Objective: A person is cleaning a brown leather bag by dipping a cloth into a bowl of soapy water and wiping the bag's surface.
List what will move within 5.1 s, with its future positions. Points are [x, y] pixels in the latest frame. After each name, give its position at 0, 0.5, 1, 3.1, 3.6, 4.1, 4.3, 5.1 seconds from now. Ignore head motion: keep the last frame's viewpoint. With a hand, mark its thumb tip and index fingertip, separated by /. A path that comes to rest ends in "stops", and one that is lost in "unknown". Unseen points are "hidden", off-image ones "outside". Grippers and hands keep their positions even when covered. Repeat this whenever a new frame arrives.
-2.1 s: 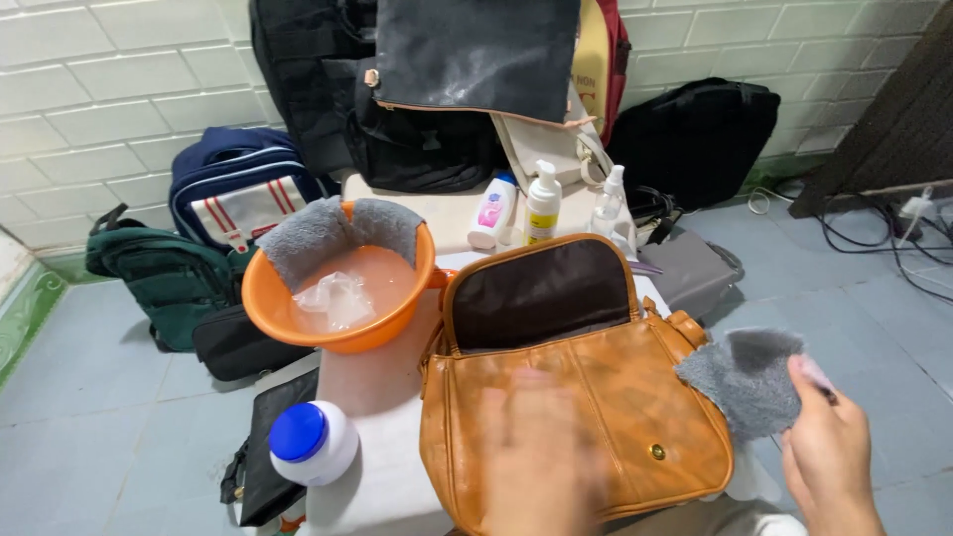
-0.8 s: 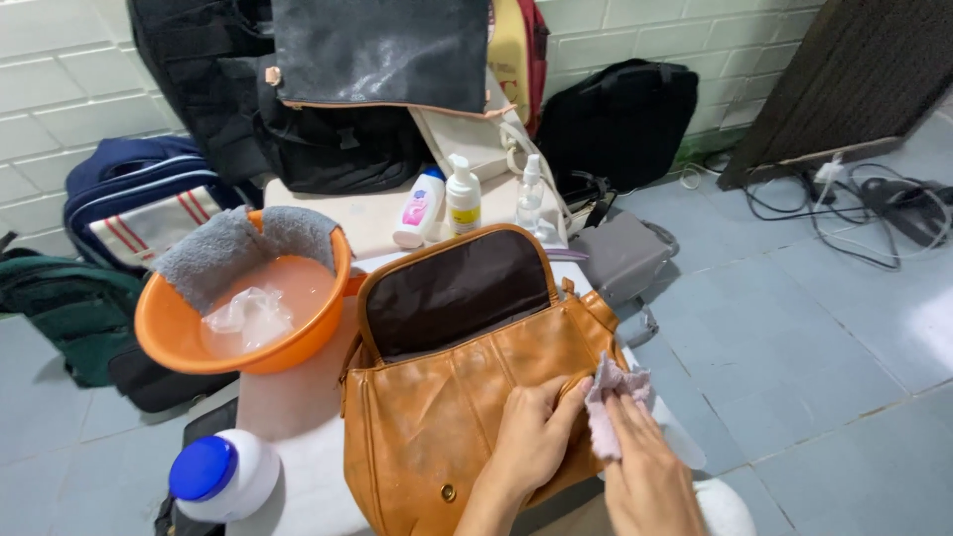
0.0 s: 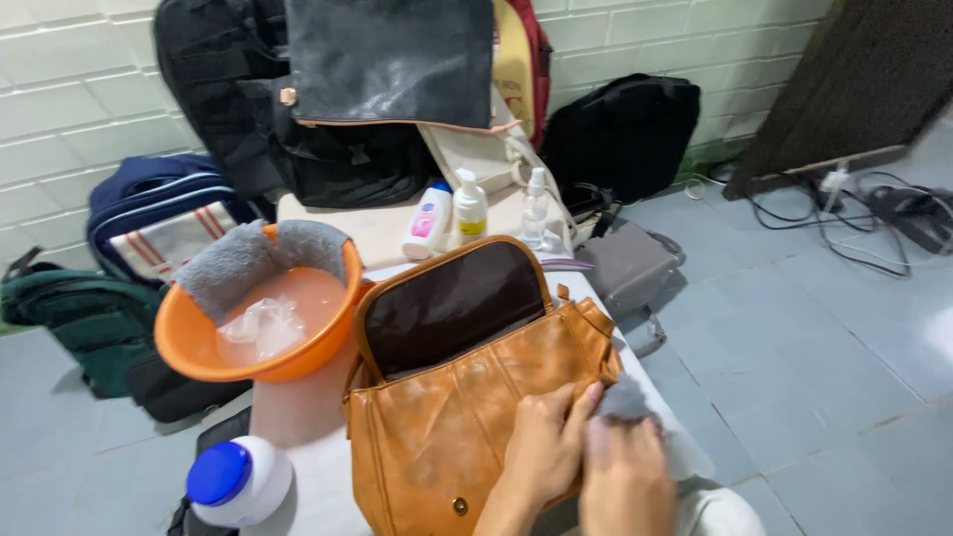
brown leather bag: [479, 405] [486, 411] [488, 415] [485, 407] [495, 413] [493, 419] [492, 413] [489, 406]
pink and grey cloth: [622, 412] [594, 429] [684, 481] hidden [688, 376] [505, 332] [535, 344] [659, 376]
left hand: [594, 393]/[592, 413] [582, 380]/[605, 389] [575, 376]/[571, 420] [559, 370]/[557, 413] [521, 527]/[511, 489] [467, 398]/[466, 376] [460, 417]/[454, 414] [461, 417]/[454, 420]
right hand: [593, 440]/[595, 426] [564, 475]/[578, 437] [727, 465]/[722, 532] [701, 486]/[704, 480] [729, 368]/[708, 377] [499, 326]/[496, 331] [551, 345]/[556, 329] [607, 380]/[607, 360]

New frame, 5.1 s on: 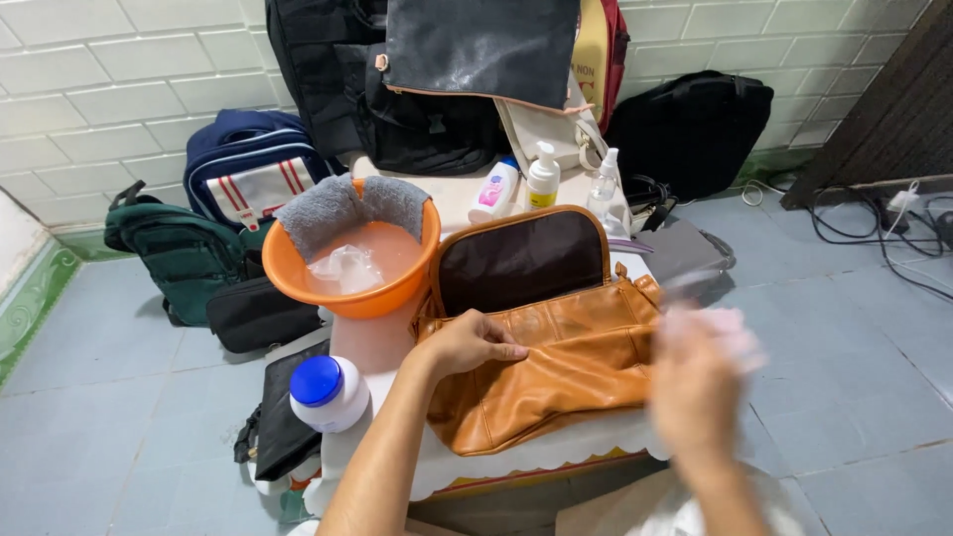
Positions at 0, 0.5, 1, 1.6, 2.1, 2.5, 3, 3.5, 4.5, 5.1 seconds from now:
pink and grey cloth: [718, 337] [614, 362] [592, 384] [617, 361] [612, 376] [604, 361] [609, 370] [601, 366] [581, 378] [503, 414]
right hand: [668, 335]/[668, 318] [601, 406]/[604, 372] [590, 423]/[581, 393] [601, 402]/[598, 347] [574, 423]/[579, 362] [603, 412]/[595, 350] [589, 418]/[588, 359] [575, 415]/[575, 353] [561, 403]/[551, 364] [468, 459]/[468, 408]

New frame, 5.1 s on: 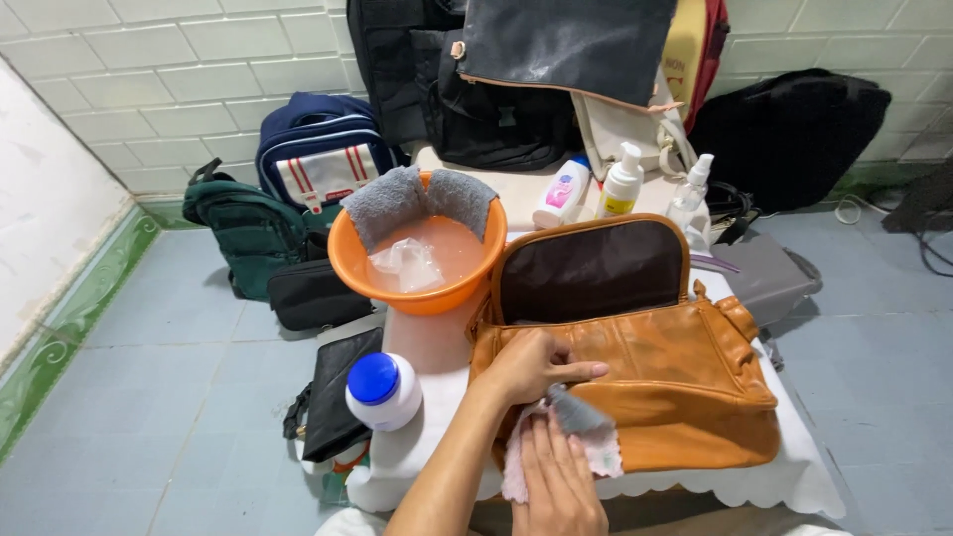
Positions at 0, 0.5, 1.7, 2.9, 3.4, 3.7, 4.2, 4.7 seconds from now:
pink and grey cloth: [563, 439] [601, 417] [706, 431] [697, 418] [927, 423] [893, 319] [583, 376] [606, 323]
left hand: [603, 373]/[563, 388] [592, 368]/[568, 379] [596, 395]/[566, 389] [595, 387]/[562, 392] [610, 427]/[588, 426] [595, 500]/[608, 449] [561, 496]/[508, 424] [551, 493]/[499, 424]
right hand: [522, 481]/[526, 428] [561, 461]/[567, 404] [690, 484]/[697, 429] [673, 455]/[697, 429] outside/[914, 381] outside/[934, 321] [593, 412]/[571, 363] [610, 369]/[595, 318]

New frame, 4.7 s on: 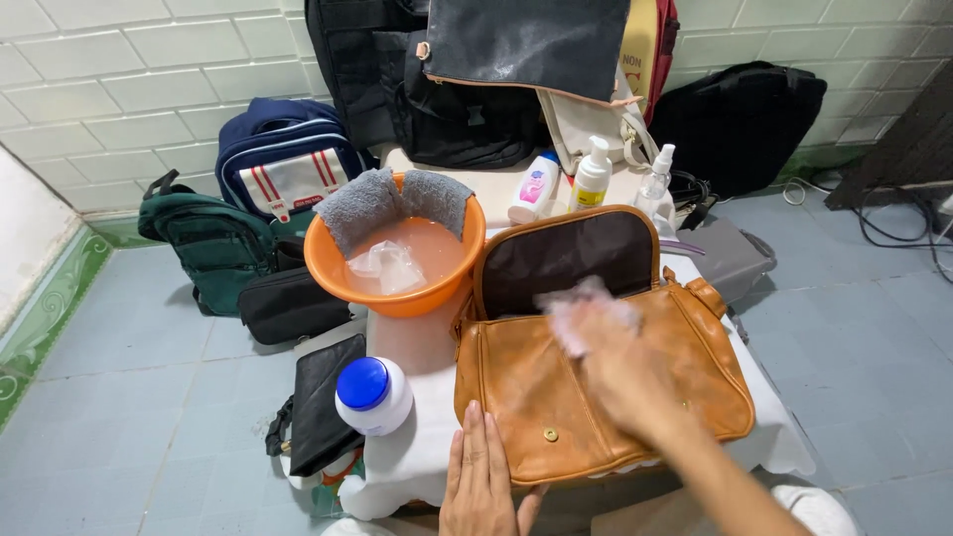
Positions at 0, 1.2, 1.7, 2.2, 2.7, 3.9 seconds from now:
pink and grey cloth: [587, 313] [667, 409] [702, 390] [645, 364] [557, 439] [574, 403]
left hand: [547, 485]/[492, 421] [534, 493]/[480, 422] [537, 484]/[479, 420] [539, 482]/[479, 420] [489, 465]/[477, 422] [531, 429]/[519, 409]
right hand: [595, 356]/[576, 308] [656, 429]/[647, 410] [758, 377]/[718, 355] [627, 412]/[612, 367] [532, 500]/[514, 469] [593, 420]/[549, 389]

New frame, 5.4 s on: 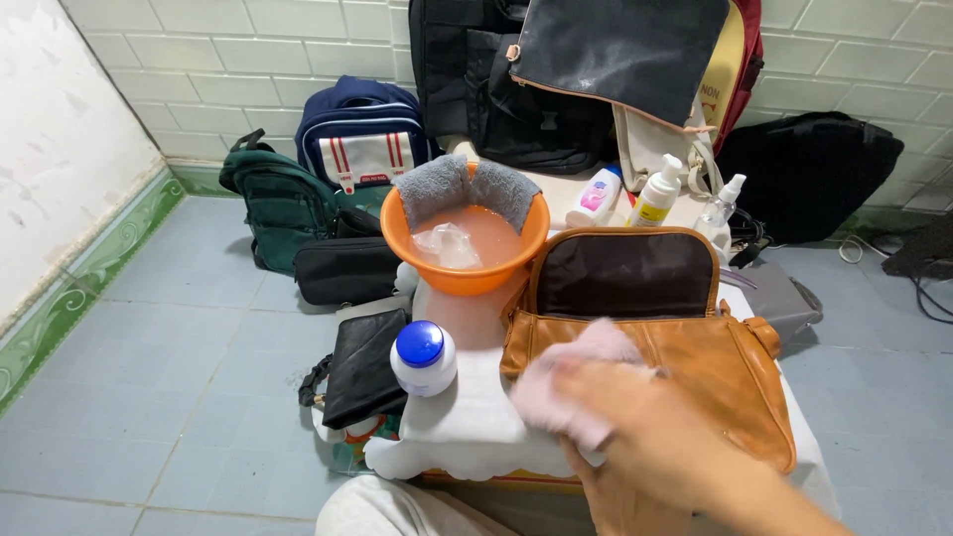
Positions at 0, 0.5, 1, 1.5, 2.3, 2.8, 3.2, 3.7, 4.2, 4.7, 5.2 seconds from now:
brown leather bag: [648, 372] [649, 375] [650, 379] [652, 383] [661, 384] stops
pink and grey cloth: [573, 381] [549, 382] [606, 412] [683, 320] [560, 406] [552, 383] [543, 360] [545, 365] [558, 390] [582, 415] [708, 450]
right hand: [603, 416]/[561, 375] [545, 450]/[508, 376] [607, 445]/[584, 419] [685, 326]/[670, 302] [576, 437]/[534, 417] [581, 410]/[535, 378] [553, 397]/[526, 354] [554, 406]/[530, 356] [572, 433]/[543, 374] [612, 447]/[564, 395] [752, 412]/[698, 413]

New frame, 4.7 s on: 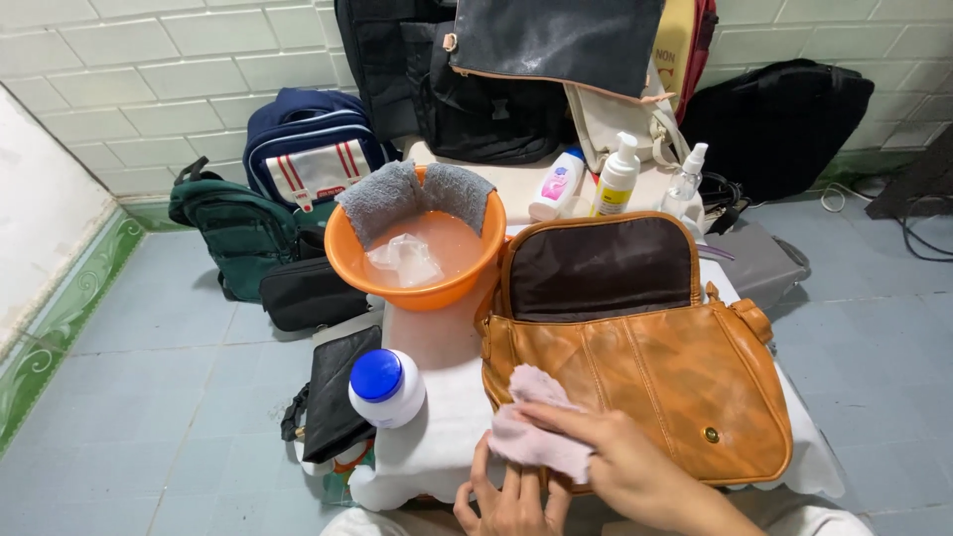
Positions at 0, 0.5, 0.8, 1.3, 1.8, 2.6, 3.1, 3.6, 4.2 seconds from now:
brown leather bag: [628, 377] [626, 376] [640, 378] [626, 377] [630, 385] [642, 386] [636, 389] [623, 393] [628, 398]
pink and grey cloth: [539, 424] [672, 440] [721, 425] [880, 381] [702, 224] [767, 384] [785, 240] [718, 346] [733, 391]
left hand: [553, 473]/[538, 450] [548, 471]/[512, 433] [579, 498]/[546, 434] [688, 474]/[696, 429] [693, 469]/[697, 436] [718, 473]/[696, 436] [741, 451]/[700, 385] [729, 456]/[683, 391] [726, 446]/[686, 392]
right hand: [573, 454]/[518, 406] [711, 394]/[659, 401] [792, 389]/[732, 392] [920, 367]/[914, 373] [673, 246]/[687, 237] [761, 419]/[729, 394] [763, 263]/[736, 243] [724, 400]/[693, 337] [771, 413]/[742, 406]

